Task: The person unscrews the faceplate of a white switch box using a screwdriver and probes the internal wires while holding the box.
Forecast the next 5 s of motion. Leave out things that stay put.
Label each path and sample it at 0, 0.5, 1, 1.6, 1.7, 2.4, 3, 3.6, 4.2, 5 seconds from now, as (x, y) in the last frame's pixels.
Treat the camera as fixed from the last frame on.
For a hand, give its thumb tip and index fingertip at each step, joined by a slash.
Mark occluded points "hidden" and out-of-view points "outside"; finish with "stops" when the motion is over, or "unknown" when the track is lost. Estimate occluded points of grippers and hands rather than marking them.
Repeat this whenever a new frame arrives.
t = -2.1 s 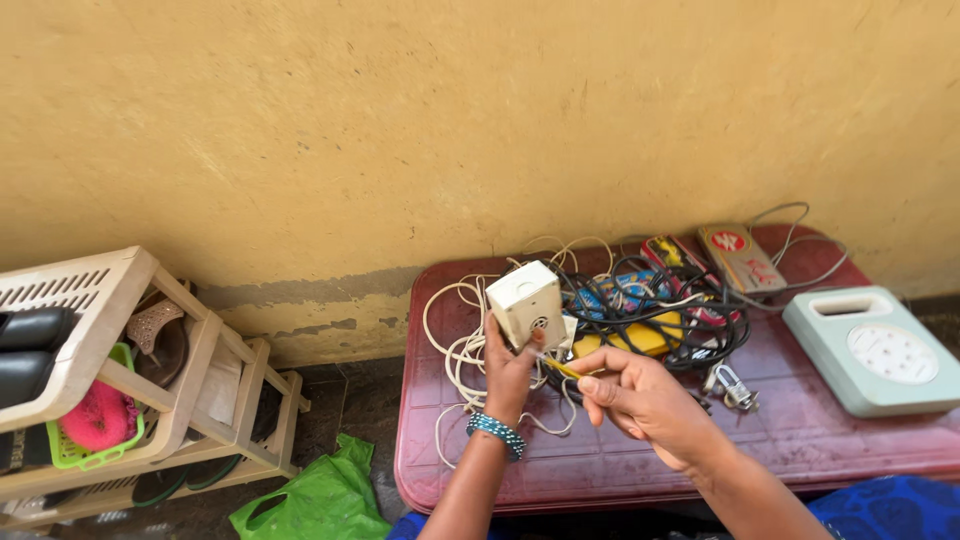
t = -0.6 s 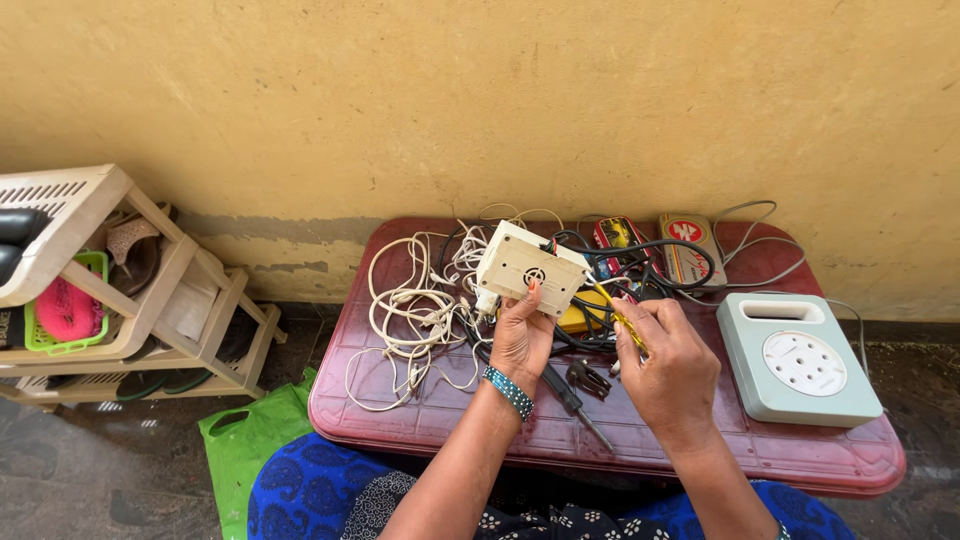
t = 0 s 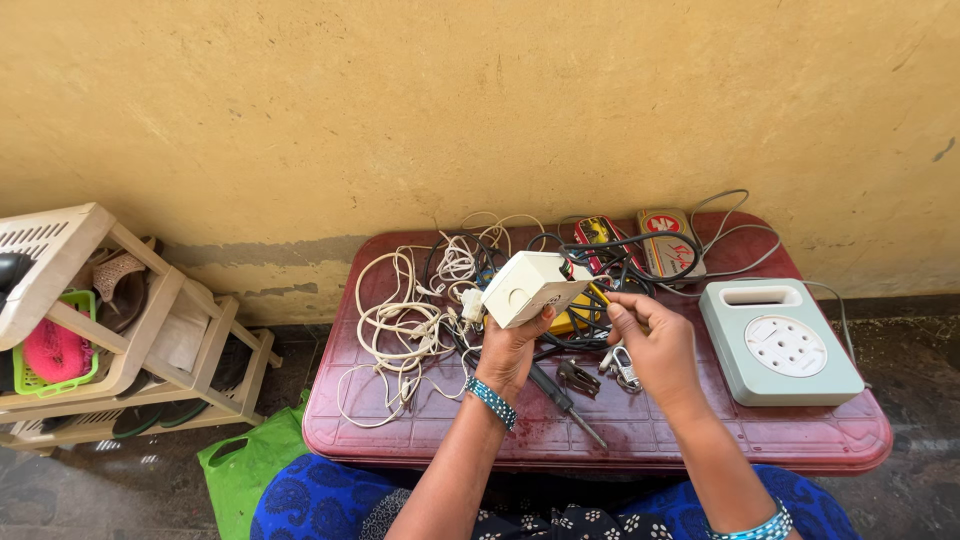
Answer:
white switch box: (533, 288) (462, 271) (496, 281) (515, 282) (505, 283) (475, 277) (493, 280) (504, 281) (494, 284) (513, 296)
yellow screwdriver: (610, 305) (538, 330) (574, 325) (574, 325) (573, 322) (557, 336) (551, 341) (548, 347) (579, 322) (575, 318)
left hand: (554, 316)/(536, 281) (472, 277)/(451, 260) (499, 292)/(487, 275) (536, 301)/(508, 272) (518, 295)/(501, 269) (474, 280)/(459, 266) (501, 287)/(476, 268) (514, 295)/(488, 269) (472, 285)/(480, 266) (493, 295)/(498, 278)
right hand: (612, 304)/(608, 291) (561, 337)/(552, 323) (567, 338)/(566, 310) (568, 330)/(566, 311) (575, 324)/(566, 310) (557, 349)/(553, 325) (548, 355)/(542, 332) (542, 357)/(541, 337) (568, 336)/(568, 312) (580, 331)/(581, 311)

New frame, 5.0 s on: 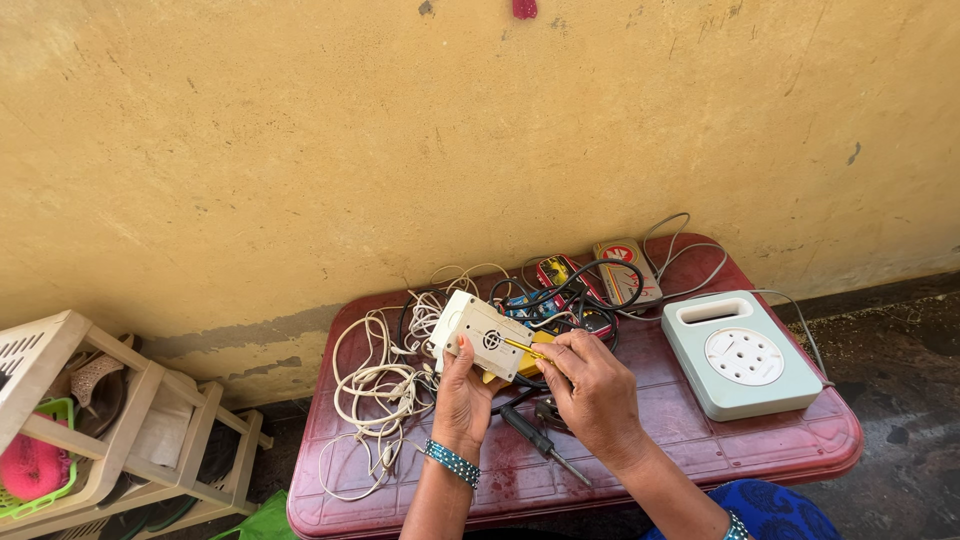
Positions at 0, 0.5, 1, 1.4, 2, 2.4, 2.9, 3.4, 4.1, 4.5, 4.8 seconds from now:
white switch box: (483, 336) (480, 334) (486, 336) (462, 335) (479, 337) (490, 338) (461, 334) (479, 336) (491, 336) (473, 335) (486, 336)
left hand: (462, 339)/(468, 321) (464, 339)/(463, 322) (478, 342)/(472, 321) (443, 340)/(443, 322) (458, 340)/(463, 324) (480, 344)/(475, 324) (446, 338)/(441, 323) (461, 340)/(462, 323) (480, 342)/(477, 326) (460, 341)/(456, 323) (475, 342)/(471, 325)

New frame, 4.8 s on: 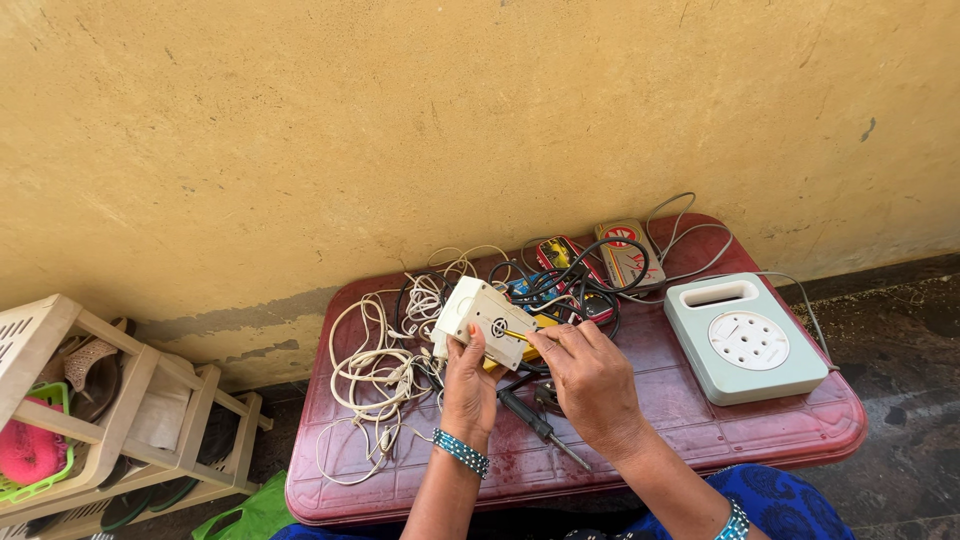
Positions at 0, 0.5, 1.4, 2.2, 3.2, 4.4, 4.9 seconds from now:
yellow screwdriver: (533, 339) (530, 344) (564, 337) (542, 334) (544, 335) (543, 354) (538, 343)
right hand: (546, 359)/(531, 329) (543, 361)/(534, 335) (556, 342)/(554, 325) (554, 355)/(541, 333) (558, 358)/(541, 333) (540, 366)/(536, 344) (553, 364)/(538, 342)

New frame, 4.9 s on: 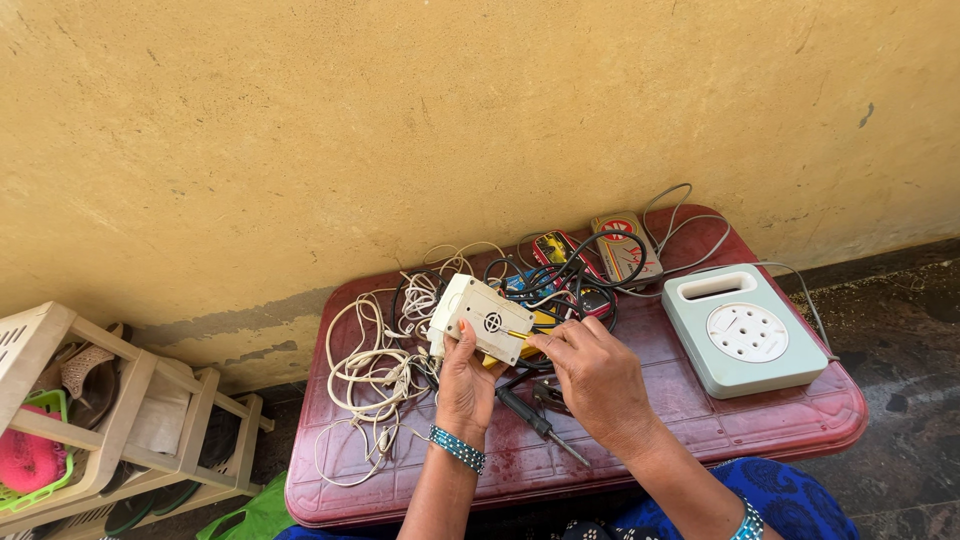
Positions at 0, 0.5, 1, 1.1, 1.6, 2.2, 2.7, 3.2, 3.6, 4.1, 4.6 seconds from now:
left hand: (463, 322)/(465, 303) (463, 323)/(466, 306) (467, 326)/(469, 308) (475, 327)/(471, 310) (463, 326)/(465, 308) (472, 326)/(474, 308) (485, 330)/(483, 313) (464, 327)/(470, 308) (459, 327)/(468, 309) (453, 324)/(462, 304) (472, 324)/(467, 304)

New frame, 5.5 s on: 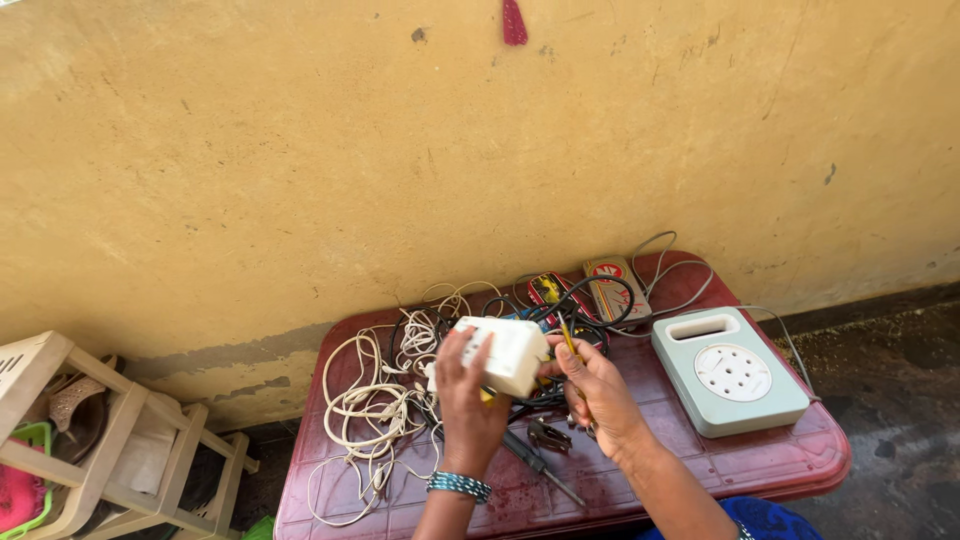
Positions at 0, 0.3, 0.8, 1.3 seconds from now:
white switch box: (499, 354) (525, 356) (548, 359) (504, 358)
yellow screwdriver: (570, 345) (580, 343) (607, 328) (609, 332)
left hand: (508, 387)/(491, 337) (524, 390)/(530, 342) (480, 361)/(495, 341) (493, 373)/(478, 346)
right hand: (562, 351)/(547, 346) (558, 356)/(559, 352) (584, 344)/(584, 320) (599, 347)/(602, 314)

